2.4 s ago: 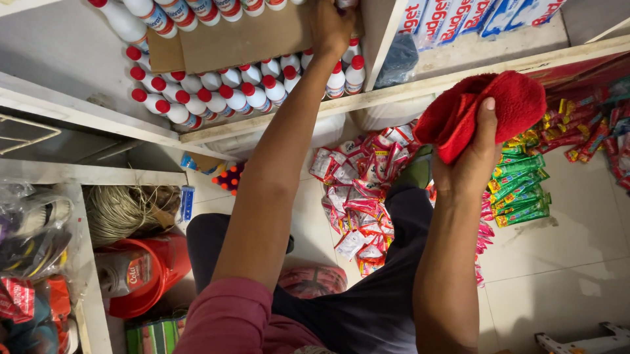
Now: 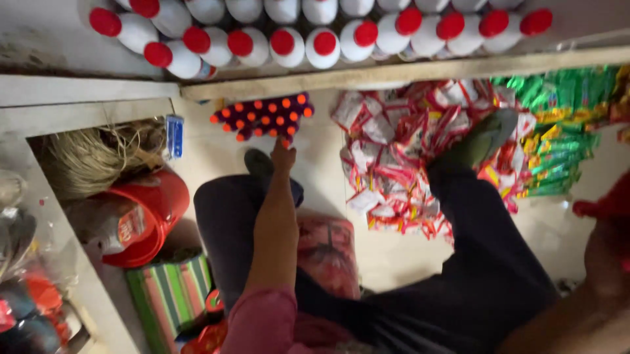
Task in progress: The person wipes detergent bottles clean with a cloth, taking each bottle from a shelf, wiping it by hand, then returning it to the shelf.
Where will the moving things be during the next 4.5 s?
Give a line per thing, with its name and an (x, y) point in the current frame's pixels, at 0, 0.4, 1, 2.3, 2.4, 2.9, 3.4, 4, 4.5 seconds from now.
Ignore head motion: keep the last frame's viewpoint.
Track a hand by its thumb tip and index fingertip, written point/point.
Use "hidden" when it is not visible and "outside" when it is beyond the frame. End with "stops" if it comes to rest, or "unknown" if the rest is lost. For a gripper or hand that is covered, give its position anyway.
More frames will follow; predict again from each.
red cloth: hidden hidden (508, 236) outside outside outside outside outside outside
purple bottle with orange cap: (285, 144) (300, 151) (495, 265) outside outside outside outside outside outside
left hand: (297, 143)/(281, 127) (302, 150)/(297, 147) (509, 271)/(520, 233) outside outside outside outside outside outside

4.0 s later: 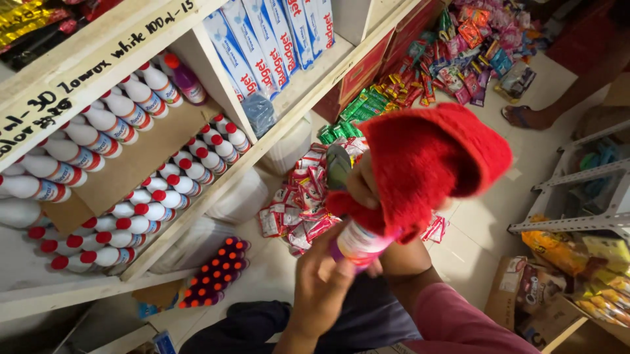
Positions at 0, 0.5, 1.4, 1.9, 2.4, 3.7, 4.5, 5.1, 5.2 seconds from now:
red cloth: (428, 165) (387, 164) (370, 174) (355, 166) (305, 186) (418, 161) (435, 206) (449, 219) (433, 224)
purple bottle with orange cap: (364, 236) (338, 234) (320, 239) (284, 193) (246, 155) (367, 196) (391, 175) (407, 199) (404, 185)
left hand: (342, 255)/(358, 230) (328, 239)/(326, 211) (314, 263)/(305, 224) (287, 255)/(248, 220) (260, 221)/(226, 188) (348, 236)/(343, 188) (377, 225)/(359, 168) (408, 243)/(379, 167) (407, 236)/(373, 161)
right hand: (370, 157)/(347, 110) (382, 165)/(354, 119) (370, 161)/(342, 135) (362, 182)/(330, 147) (284, 211)/(280, 169) (401, 199)/(364, 154) (409, 227)/(333, 193) (417, 255)/(358, 186) (375, 269)/(344, 187)

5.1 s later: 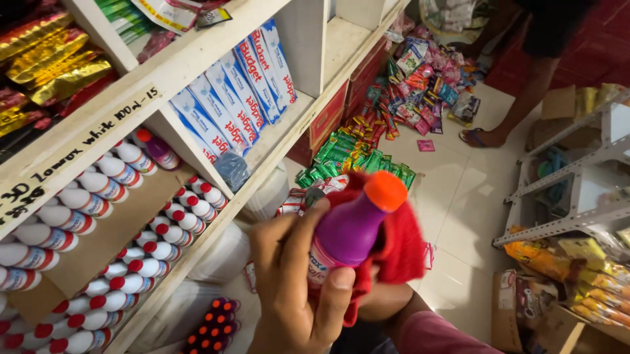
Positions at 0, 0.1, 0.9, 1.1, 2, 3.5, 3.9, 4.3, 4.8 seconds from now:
red cloth: (394, 241) (380, 247) (302, 226) (294, 225) (372, 209) (353, 206) (305, 248) (331, 215) (337, 226)
purple bottle with orange cap: (349, 228) (342, 216) (251, 216) (250, 223) (309, 271) (296, 258) (254, 247) (283, 253) (286, 232)
left hand: (346, 268)/(314, 204) (338, 262)/(303, 200) (244, 245)/(225, 220) (238, 253)/(230, 225) (315, 295)/(291, 251) (292, 277)/(288, 241) (239, 276)/(218, 239) (289, 282)/(268, 238) (280, 276)/(258, 234)
right hand: (367, 278)/(314, 222) (330, 298)/(301, 225) (276, 256)/(262, 225) (276, 253)/(269, 221) (357, 254)/(313, 217) (344, 241)/(292, 239) (280, 293)/(262, 270) (321, 252)/(286, 233) (316, 274)/(279, 255)

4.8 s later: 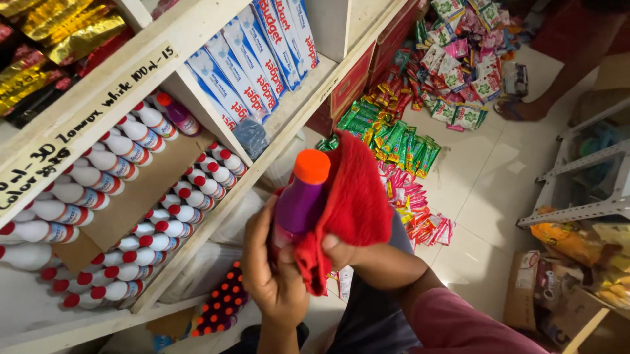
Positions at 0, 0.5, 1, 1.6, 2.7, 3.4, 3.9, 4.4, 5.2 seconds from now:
red cloth: (352, 199) (373, 202) (376, 180) (355, 183) (270, 244) (263, 234) (316, 187) (257, 219) (299, 187)
purple bottle with orange cap: (299, 202) (325, 187) (324, 203) (297, 220) (211, 228) (205, 229) (281, 232) (209, 212) (267, 234)
left hand: (291, 245)/(270, 202) (321, 229)/(292, 183) (318, 246)/(298, 196) (310, 250)/(283, 208) (211, 264)/(189, 218) (200, 265)/(187, 218) (259, 240)/(272, 213) (187, 238)/(205, 209) (261, 244)/(259, 211)
right hand: (329, 245)/(291, 225) (339, 225)/(300, 206) (348, 227)/(298, 204) (348, 213)/(304, 199) (281, 272)/(276, 238) (267, 269)/(261, 236) (293, 230)/(287, 177) (250, 269)/(243, 205) (278, 225)/(273, 165)

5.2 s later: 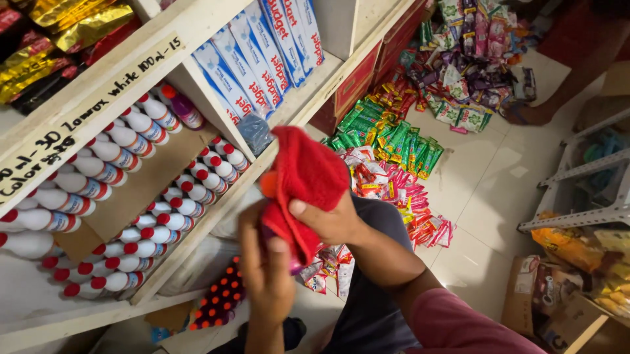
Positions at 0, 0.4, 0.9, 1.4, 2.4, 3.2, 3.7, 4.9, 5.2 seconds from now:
red cloth: (308, 182) (280, 222) (291, 204) (324, 176) (319, 187) (320, 191) (321, 195) (255, 252) (254, 248)
purple bottle with orange cap: (276, 228) (229, 215) (289, 269) (287, 230) (292, 243) (295, 251) (291, 247) (182, 226) (171, 233)
left hand: (269, 237)/(268, 205) (224, 245)/(218, 206) (260, 248)/(267, 220) (275, 249)/(278, 224) (279, 262)/(294, 233) (270, 268)/(297, 244) (271, 260)/(286, 236) (184, 269)/(199, 223) (180, 272)/(184, 223)
right hand: (287, 219)/(283, 160) (277, 276)/(265, 221) (299, 250)/(274, 202) (308, 198)/(295, 156) (325, 233)/(289, 184) (314, 227)/(288, 175) (315, 249)/(272, 187) (265, 249)/(254, 231) (272, 252)/(258, 229)

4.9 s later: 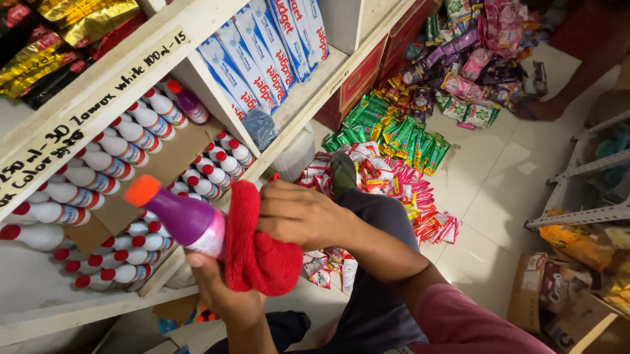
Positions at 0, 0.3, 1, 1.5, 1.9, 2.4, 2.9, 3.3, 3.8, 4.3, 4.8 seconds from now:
red cloth: (258, 246) (256, 242) (314, 181) (270, 175) (349, 242) (325, 198) (285, 200) (298, 206) (251, 203) (262, 227) (249, 229)
purple bottle with orange cap: (185, 218) (174, 225) (312, 250) (262, 231) (332, 287) (311, 268) (275, 254) (287, 274) (257, 260) (241, 259) (231, 263)
left hand: (186, 261)/(201, 216) (183, 264)/(187, 216) (284, 253)/(303, 250) (279, 236)/(257, 219) (328, 303)/(344, 279) (282, 290)/(302, 256) (297, 263)/(274, 247) (269, 296)/(276, 261) (273, 269)/(244, 262) (241, 283)/(243, 255) (226, 293)/(216, 261)
right hand: (267, 243)/(257, 225) (275, 246)/(261, 223) (317, 214)/(292, 179) (264, 198)/(265, 160) (327, 201)/(304, 218) (286, 220)/(262, 193) (268, 229)/(249, 198) (264, 235)/(249, 192) (240, 220)/(238, 195) (264, 259)/(257, 223) (246, 256)/(238, 215)

